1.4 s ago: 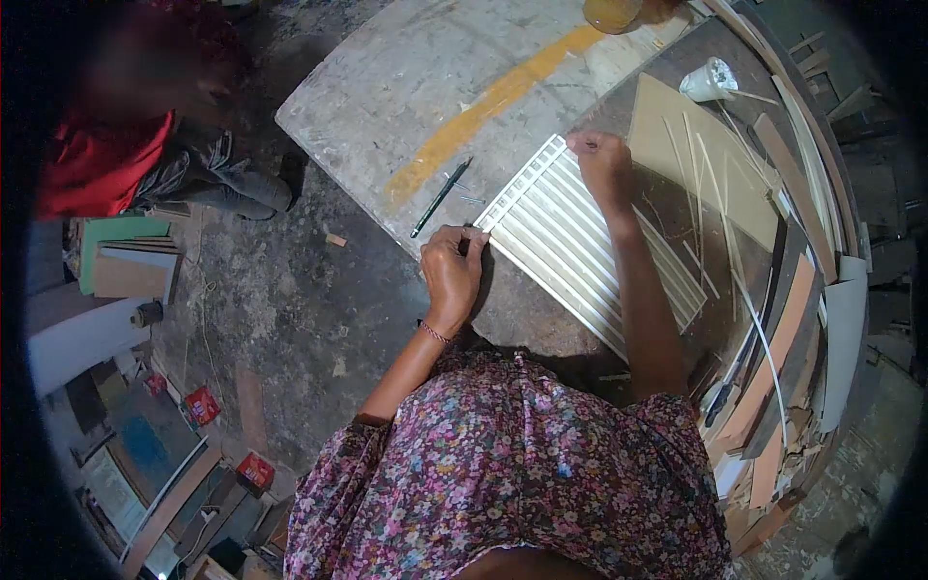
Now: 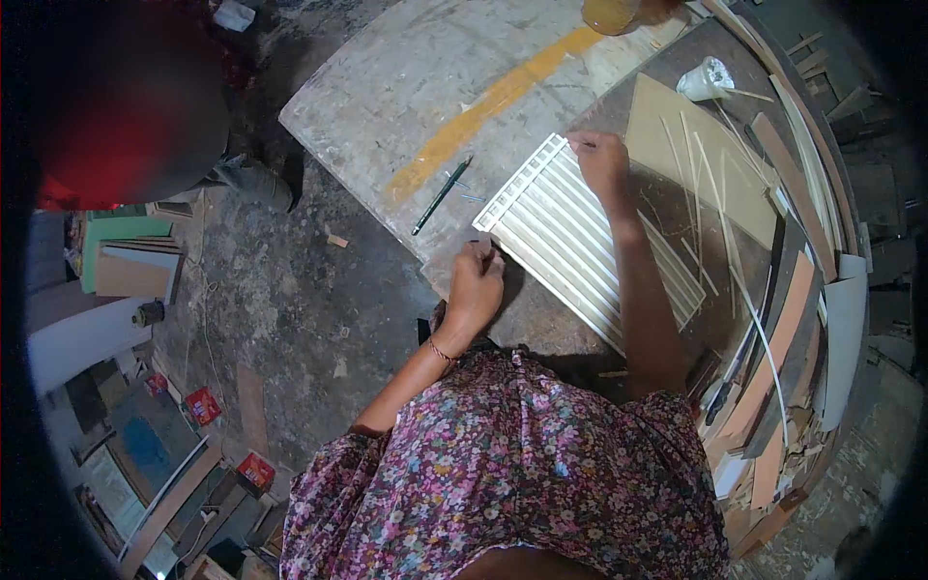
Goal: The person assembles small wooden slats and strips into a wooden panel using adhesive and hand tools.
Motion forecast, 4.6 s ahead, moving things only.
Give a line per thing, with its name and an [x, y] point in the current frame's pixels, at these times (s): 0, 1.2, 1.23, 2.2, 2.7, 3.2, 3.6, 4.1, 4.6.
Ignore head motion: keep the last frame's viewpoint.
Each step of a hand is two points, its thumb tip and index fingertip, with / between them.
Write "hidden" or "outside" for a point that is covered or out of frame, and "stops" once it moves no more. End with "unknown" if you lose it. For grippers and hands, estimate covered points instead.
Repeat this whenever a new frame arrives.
white slatted panel: [587, 244] [588, 245] [588, 245] [588, 247] [591, 246] [590, 248] [590, 248] [594, 253] [603, 258]
white notched spacer strip: [519, 183] [518, 183] [518, 182] [521, 180] [525, 176] [525, 176] [525, 176] [521, 186] [669, 271]
left hand: [496, 254]/[500, 255] [498, 257]/[506, 241] [497, 258]/[505, 242] [490, 233]/[484, 217] [509, 217]/[516, 201] [506, 218]/[519, 195] [506, 217]/[519, 194] [482, 240]/[475, 224] [499, 186]/[493, 193]
right hand: [574, 143]/[569, 137] [555, 149]/[570, 140] [555, 150]/[570, 140] [556, 152]/[571, 141] [556, 151]/[570, 141] [557, 151]/[570, 140] [555, 151]/[568, 140] [557, 153]/[573, 145] [705, 218]/[697, 214]

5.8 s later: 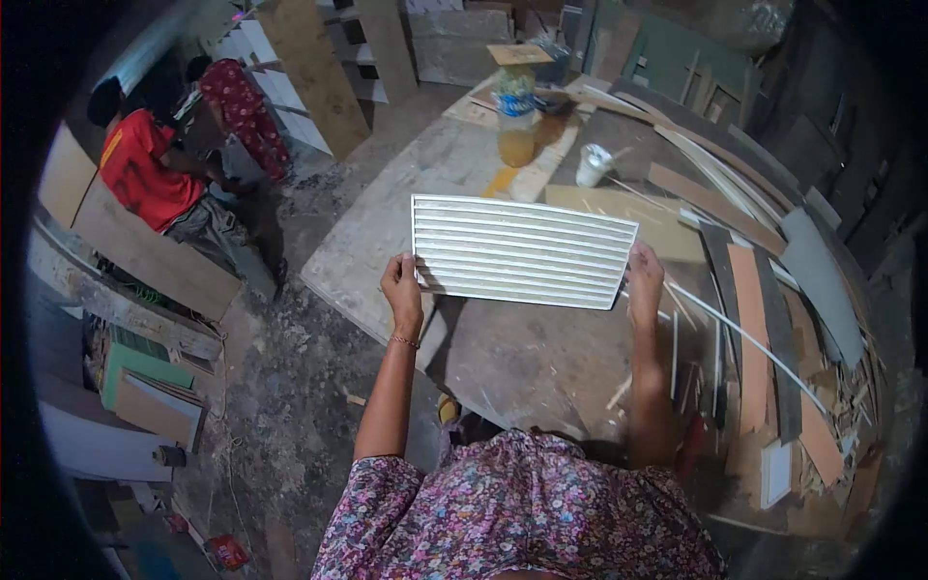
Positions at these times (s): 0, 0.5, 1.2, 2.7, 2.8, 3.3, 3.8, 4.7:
white slatted panel: [522, 252] [410, 204] [414, 205] [429, 201] stops
red utility knife: [691, 444] [691, 444] [691, 444] [691, 444] [691, 444] [691, 444] [700, 428] [720, 412]
left hand: [408, 256]/[416, 258] [331, 220]/[338, 223] [344, 220]/[352, 219] [476, 240]/[478, 225] [498, 256]/[500, 239] [595, 347]/[600, 339] [629, 392]/[633, 355] [684, 342]/[691, 307]
right hand: [633, 250]/[630, 243] [490, 182]/[490, 177] [480, 170]/[482, 179] [559, 358]/[554, 335] [655, 355]/[653, 332] [630, 380]/[634, 378] [690, 441]/[707, 442] [714, 423]/[730, 408]

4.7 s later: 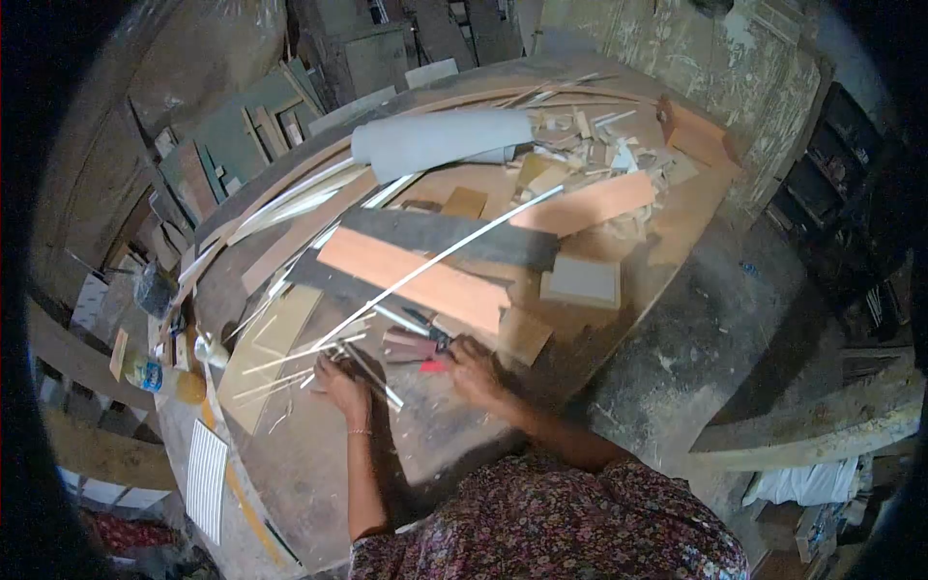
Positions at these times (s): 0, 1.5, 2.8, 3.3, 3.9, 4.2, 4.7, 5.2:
curled gray laminate sheet: [441, 142] [437, 144] [475, 139] [471, 146] [545, 79] [578, 82] [586, 96] [601, 104]
left hand: [355, 372]/[325, 352] [496, 199]/[488, 199] [527, 170]/[516, 146] [535, 164]/[524, 163] [520, 165]/[521, 177] [498, 191]/[499, 188] [496, 177]/[495, 195] [517, 202]/[505, 201]
right hand: [451, 372]/[442, 350] [498, 128]/[496, 135] [527, 129]/[519, 131] [521, 160]/[518, 141] [587, 89]/[593, 85] [613, 82]/[617, 79] [601, 103]/[612, 98] [602, 216]/[573, 178]

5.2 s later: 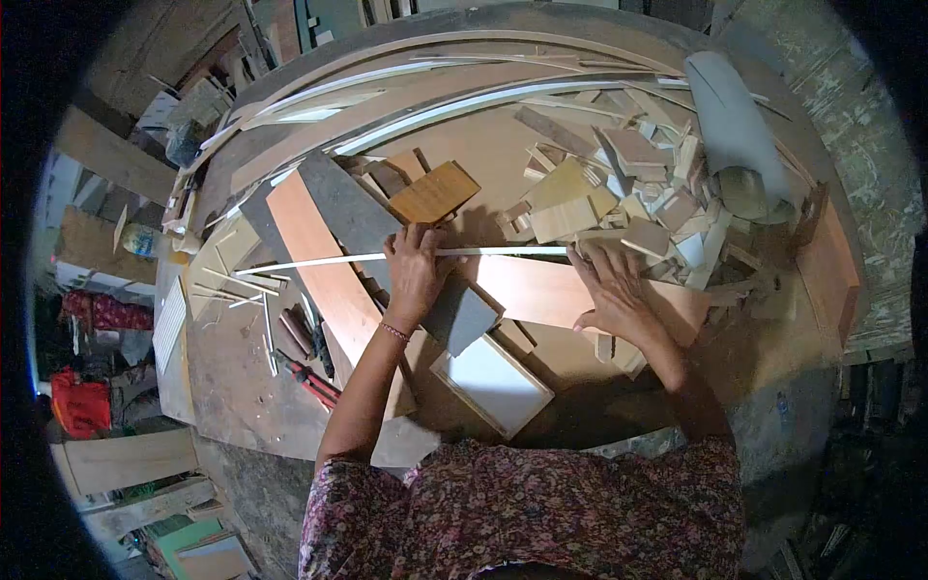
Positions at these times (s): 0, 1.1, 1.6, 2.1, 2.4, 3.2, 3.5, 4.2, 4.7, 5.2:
salmon veneer strip: [577, 297] [616, 252] [625, 262] [625, 262] [625, 262] [636, 263] [656, 265] [759, 269] [819, 253] [834, 247]
dark gray laminate strip: [380, 239] [399, 258] [392, 256] [429, 230] [421, 247] [549, 215] [577, 223] [719, 217] [822, 207] [841, 217]
salmon and dark gray stacked strips: [326, 271] [326, 271] [326, 271] [326, 271] [324, 268] [386, 242] [383, 218] [569, 222] [808, 218] [850, 223]
left hand: [456, 251]/[440, 241] [409, 302]/[400, 288] [422, 319]/[406, 304] [403, 317]/[376, 300] [356, 307]/[317, 311] [385, 294]/[385, 300] [381, 283]/[378, 279] [531, 281]/[530, 272] [774, 231]/[775, 229] [825, 223]/[828, 225]
right hand: [582, 328]/[578, 250] [608, 247]/[618, 193] [469, 316]/[487, 292] [529, 249]/[531, 243] [524, 262]/[521, 265] [648, 247]/[658, 249] [672, 250]/[678, 248] [785, 268]/[788, 264] [845, 255]/[840, 249] [854, 252]/[850, 250]

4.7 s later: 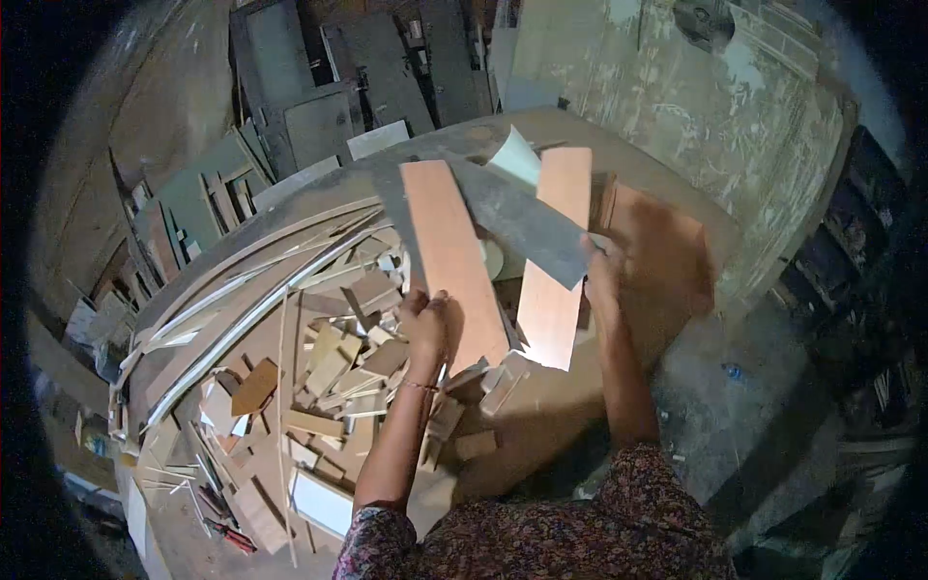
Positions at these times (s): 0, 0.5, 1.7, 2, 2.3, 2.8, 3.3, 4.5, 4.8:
curled gray laminate sheet: [510, 162] [510, 162] [479, 209] [523, 176] [571, 166] [551, 182] stops
salmon veneer strip: [557, 258] [625, 223] [609, 243] stops
dark gray laminate strip: [522, 220] [608, 196] [595, 201] [595, 201] hidden hidden hidden hidden hidden
salmon and dark gray stacked strips: [452, 261] [574, 206] [565, 228] [567, 214] [559, 250] [560, 239] stops
left hand: [437, 296]/[435, 294] [563, 223]/[564, 223] [433, 230]/[432, 204] [515, 182]/[521, 154] [599, 210]/[611, 177] [487, 286]/[479, 269] [475, 330]/[468, 320] [450, 329]/[446, 328] [440, 326]/[437, 325]
right hand: [583, 235]/[581, 234] [644, 211]/[641, 213] [560, 271]/[552, 247] [529, 251]/[536, 229] [570, 209]/[570, 211] [533, 231]/[527, 238] [498, 300]/[494, 291] [491, 287]/[488, 282] [490, 286]/[486, 281]

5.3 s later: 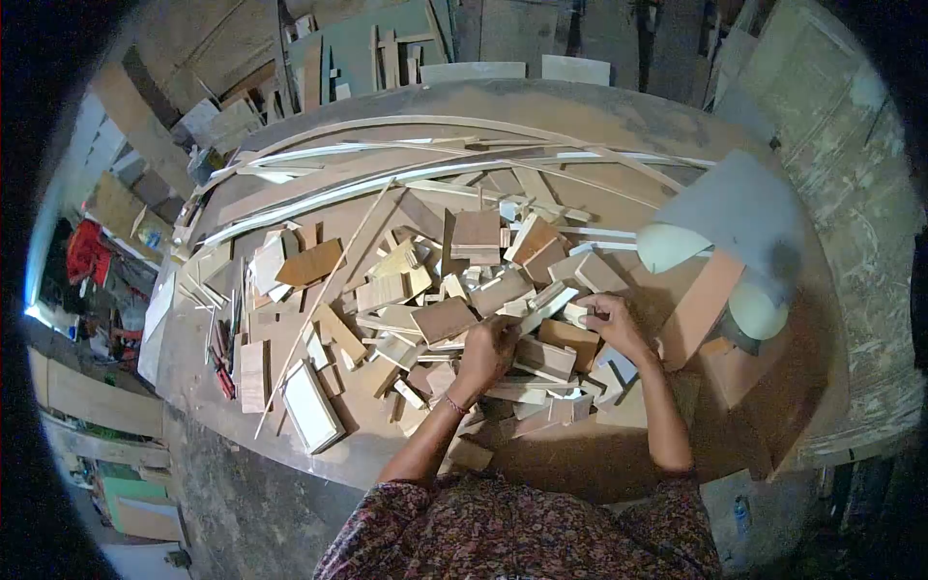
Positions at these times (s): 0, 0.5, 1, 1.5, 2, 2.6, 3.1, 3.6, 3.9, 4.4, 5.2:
tan rectangular plywood board: hidden [204, 268] [204, 268] [204, 268] [204, 268] [204, 268] [204, 268] [206, 271] [206, 274] [198, 292] [173, 298]
small pale wood block: [577, 315] [579, 280] [474, 341] [270, 386] [228, 380] hidden hidden hidden hidden hidden hidden
bunch of thin wooden sticks: hidden hidden [206, 290] [206, 290] [206, 290] [206, 290] [175, 287] [142, 279] [142, 279] [142, 279] [149, 288]
left hand: [516, 329]/[516, 323] [477, 335]/[477, 322] [389, 382]/[388, 375] [243, 414]/[244, 402] [206, 398]/[205, 392] [172, 329]/[172, 324] [173, 300]/[174, 297] [179, 270]/[173, 266] [177, 273]/[173, 269] [158, 295]/[162, 293] [151, 310]/[151, 303]
right hand: [584, 318]/[582, 303] [578, 286]/[577, 273] [465, 345]/[466, 326] [263, 383]/[260, 373] [221, 385]/[220, 375] [188, 305]/[192, 284] [197, 295]/[198, 282] [213, 260]/[224, 250] [212, 255]/[225, 246] [212, 260]/[226, 250] [176, 289]/[179, 279]

